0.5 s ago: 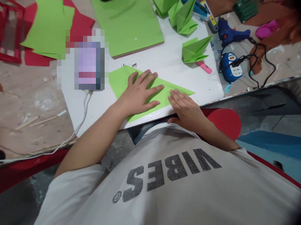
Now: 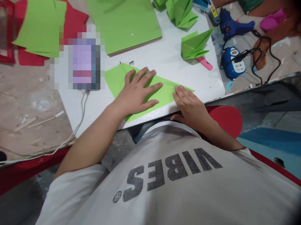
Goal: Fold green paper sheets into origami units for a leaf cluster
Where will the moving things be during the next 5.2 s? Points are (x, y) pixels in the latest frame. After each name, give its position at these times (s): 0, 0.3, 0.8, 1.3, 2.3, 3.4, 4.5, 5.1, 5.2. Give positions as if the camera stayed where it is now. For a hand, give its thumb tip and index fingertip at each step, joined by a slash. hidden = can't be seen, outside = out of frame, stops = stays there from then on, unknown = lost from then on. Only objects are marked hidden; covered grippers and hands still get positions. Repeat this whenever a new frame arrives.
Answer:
left hand: (158, 103)/(163, 81) (157, 102)/(162, 82) (158, 104)/(162, 81) (158, 105)/(162, 81) (158, 105)/(163, 79) (160, 100)/(161, 85) (157, 98)/(156, 74) (177, 107)/(182, 93) (179, 109)/(183, 90)
right hand: (169, 116)/(170, 92) (170, 117)/(172, 91) (170, 113)/(175, 89) (181, 108)/(189, 86) (186, 101)/(191, 85) (169, 107)/(173, 85) (182, 106)/(192, 87) (171, 108)/(183, 87) (171, 110)/(182, 86)

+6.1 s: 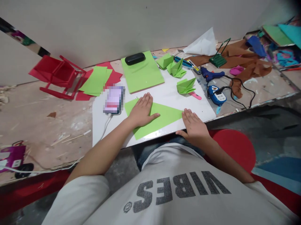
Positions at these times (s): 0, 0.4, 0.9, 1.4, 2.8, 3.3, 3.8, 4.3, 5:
left hand: (160, 114)/(152, 96) (158, 110)/(145, 95) (156, 109)/(146, 96) (161, 117)/(160, 103) (159, 115)/(153, 100) (161, 118)/(160, 107) (164, 125)/(167, 113) (164, 125)/(167, 114) (152, 109)/(148, 102)
right hand: (175, 131)/(181, 112) (175, 130)/(182, 112) (161, 136)/(168, 114) (165, 128)/(172, 111) (172, 126)/(175, 115) (172, 123)/(175, 116) (174, 119)/(176, 117) (175, 119)/(175, 116) (176, 117)/(175, 116)

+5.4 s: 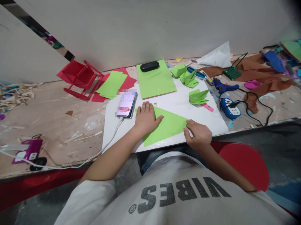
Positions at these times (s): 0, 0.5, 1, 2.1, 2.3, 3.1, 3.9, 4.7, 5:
green paper sheet with folds: (162, 124) (163, 123) (163, 123) (148, 77) (190, 128) (170, 129) (167, 123) (166, 121) (166, 120)
left hand: (161, 115)/(150, 103) (162, 114)/(149, 100) (166, 116)/(164, 104) (151, 119)/(145, 117) (154, 125)/(149, 121) (157, 143)/(162, 140) (157, 132)/(148, 140) (156, 130)/(151, 134) (157, 128)/(153, 132)
right hand: (186, 127)/(185, 126) (185, 126)/(188, 116) (182, 124)/(185, 114) (180, 115)/(183, 108) (210, 118)/(202, 90) (199, 138)/(189, 137) (191, 125)/(196, 128) (180, 131)/(168, 125) (182, 134)/(169, 126)

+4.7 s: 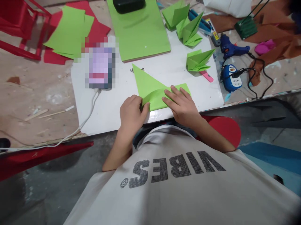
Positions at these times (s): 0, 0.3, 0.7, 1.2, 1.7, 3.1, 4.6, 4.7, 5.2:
left hand: (145, 104)/(139, 108) (146, 102)/(141, 106) (149, 105)/(139, 88) (154, 124)/(152, 107) (152, 122)/(152, 107) (146, 119)/(145, 113) (151, 110)/(142, 112) (149, 108)/(141, 111) (145, 105)/(142, 106)
right hand: (172, 105)/(159, 98) (174, 108)/(160, 100) (169, 109)/(160, 101) (167, 112)/(160, 101) (165, 113)/(160, 101) (164, 113)/(159, 99) (188, 101)/(188, 91) (187, 103)/(190, 92) (185, 100)/(190, 90)

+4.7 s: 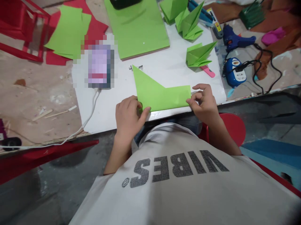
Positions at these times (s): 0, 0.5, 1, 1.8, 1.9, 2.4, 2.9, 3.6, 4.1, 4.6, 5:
left hand: (149, 106)/(140, 109) (145, 103)/(142, 104) (147, 110)/(145, 111) (142, 107)/(145, 108) (142, 106)/(145, 108) (144, 106)/(144, 102) (142, 105)/(144, 102) stops
right hand: (188, 100)/(190, 88) (186, 97)/(190, 86) (185, 97)/(188, 90) (183, 100)/(182, 97) (183, 100)/(181, 97) (184, 100)/(181, 98) (183, 99)/(183, 99) (183, 99)/(182, 99) (185, 98)/(183, 98) (184, 99)/(180, 101) (184, 98)/(180, 100)

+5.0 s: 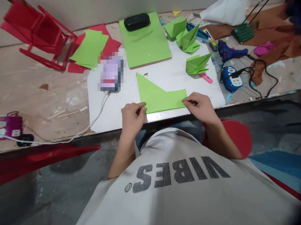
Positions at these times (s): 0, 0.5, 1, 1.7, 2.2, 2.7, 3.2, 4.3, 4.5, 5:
left hand: (143, 108)/(146, 105) (143, 108)/(146, 105) (145, 108)/(148, 106) (180, 111)/(174, 93) (179, 105)/(172, 91) (177, 103)/(173, 90) (179, 104)/(173, 89) (181, 105)/(173, 89) (180, 105)/(173, 90) (178, 104)/(174, 89)

